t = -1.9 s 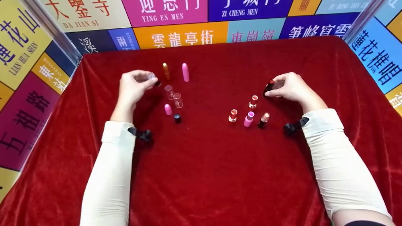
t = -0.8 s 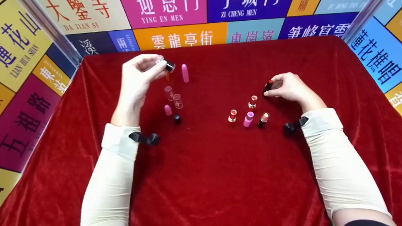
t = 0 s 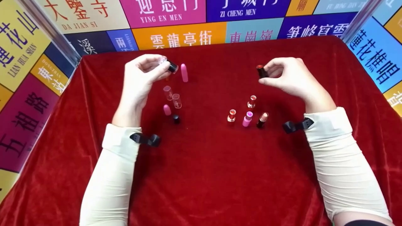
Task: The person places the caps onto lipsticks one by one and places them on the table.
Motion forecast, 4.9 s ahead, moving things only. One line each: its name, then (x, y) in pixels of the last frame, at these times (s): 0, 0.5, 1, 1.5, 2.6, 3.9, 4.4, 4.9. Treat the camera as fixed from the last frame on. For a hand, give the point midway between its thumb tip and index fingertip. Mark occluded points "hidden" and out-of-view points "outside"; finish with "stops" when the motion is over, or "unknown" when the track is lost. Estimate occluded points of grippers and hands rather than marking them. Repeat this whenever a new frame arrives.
black lipstick cap with crystal top: (170, 65) (172, 65) (181, 67) (196, 75) (211, 85) (215, 89) stops
red lipstick in black tube: (262, 72) (250, 78) (240, 84) (232, 90) (226, 95) (228, 94) stops
left hand: (171, 59) (173, 58) (184, 61) (197, 69) (213, 81) (217, 84) stops
right hand: (265, 75) (255, 83) (246, 88) (238, 93) (231, 96) (225, 94) stops

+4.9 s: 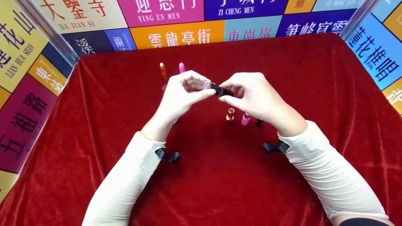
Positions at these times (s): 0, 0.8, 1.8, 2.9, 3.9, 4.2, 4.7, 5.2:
black lipstick cap with crystal top: (213, 88) (213, 88) (212, 86) (217, 79) (226, 43) (208, 38) (206, 56) (204, 65)
red lipstick in black tube: (227, 92) (227, 93) (227, 91) (231, 85) (227, 60) (209, 52) (207, 67) (204, 74)
left hand: (216, 84) (215, 85) (185, 64) (174, 89) stops
right hand: (224, 93) (222, 93) (224, 90) (227, 85) (229, 49) (212, 44) (211, 60) (208, 69)

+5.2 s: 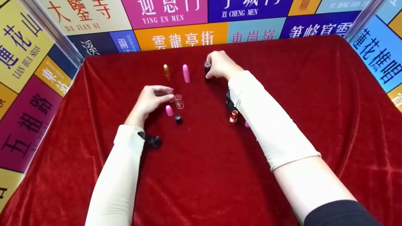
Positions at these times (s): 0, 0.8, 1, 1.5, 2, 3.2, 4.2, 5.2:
clear lipstick cap: (170, 95) (170, 95) (170, 95) (170, 95) (170, 95) (166, 72) (175, 65) (184, 69)
lipstick in gold tube with red base: (254, 105) (254, 105) (254, 105) (254, 105) (254, 103) (255, 103) (264, 85) (245, 91)
left hand: (178, 91) (177, 91) (177, 91) (177, 90) (178, 91) (168, 63) (177, 56) (188, 61)
right hand: (212, 71) (223, 59) (236, 51) (262, 88) (257, 105) (255, 107) (267, 90) (254, 93)

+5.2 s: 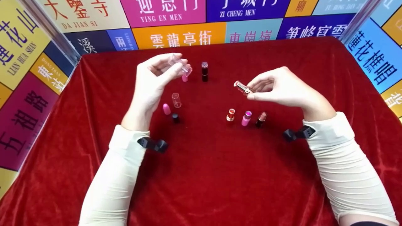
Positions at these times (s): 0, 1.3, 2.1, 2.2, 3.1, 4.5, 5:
clear lipstick cap: (182, 67) (209, 84) (216, 92) (217, 93) (219, 95) (218, 91) (221, 85)
lipstick in gold tube with red base: (242, 89) (224, 96) (224, 97) (224, 97) (224, 99) (224, 94) (226, 90)
left hand: (186, 59) (211, 77) (218, 84) (219, 85) (222, 89) (214, 86) (187, 106)
right hand: (251, 92) (232, 101) (231, 100) (230, 100) (229, 100) (230, 98) (234, 94)

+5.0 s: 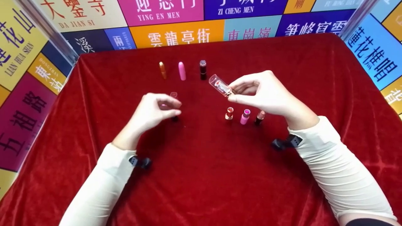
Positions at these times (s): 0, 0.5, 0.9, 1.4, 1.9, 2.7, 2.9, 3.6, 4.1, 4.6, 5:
clear lipstick cap: (219, 84) (223, 81) (225, 75) (234, 51) (220, 53) (220, 65) stops
lipstick in gold tube with red base: (224, 89) (228, 86) (230, 81) (235, 60) (223, 59) (220, 70) stops
left hand: (185, 105) (183, 112) (186, 118) (188, 123) stops
right hand: (232, 93) (235, 89) (237, 83) (237, 61) (227, 60) (225, 71) (225, 72) (242, 59) (267, 110) (261, 119) (262, 119)

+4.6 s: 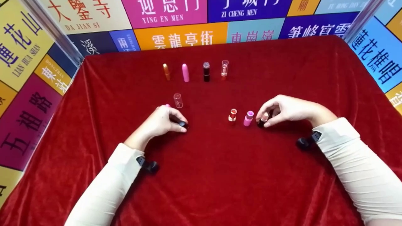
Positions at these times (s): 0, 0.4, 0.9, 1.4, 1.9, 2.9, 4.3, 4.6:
short black lipstick cap: (183, 124) (183, 124) (185, 117) (193, 70) (188, 67) (195, 69) (201, 70) (204, 74)
nude lipstick with black base: (263, 119) (263, 119) (262, 120) (262, 119) (262, 119) (252, 69) (223, 82) (221, 85)
left hand: (191, 124) (191, 124) (195, 115) (202, 64) (196, 60) (203, 62) (208, 65) (211, 67)
right hand: (264, 121) (265, 121) (265, 121) (264, 120) (264, 120) (256, 73) (229, 84) (226, 87)

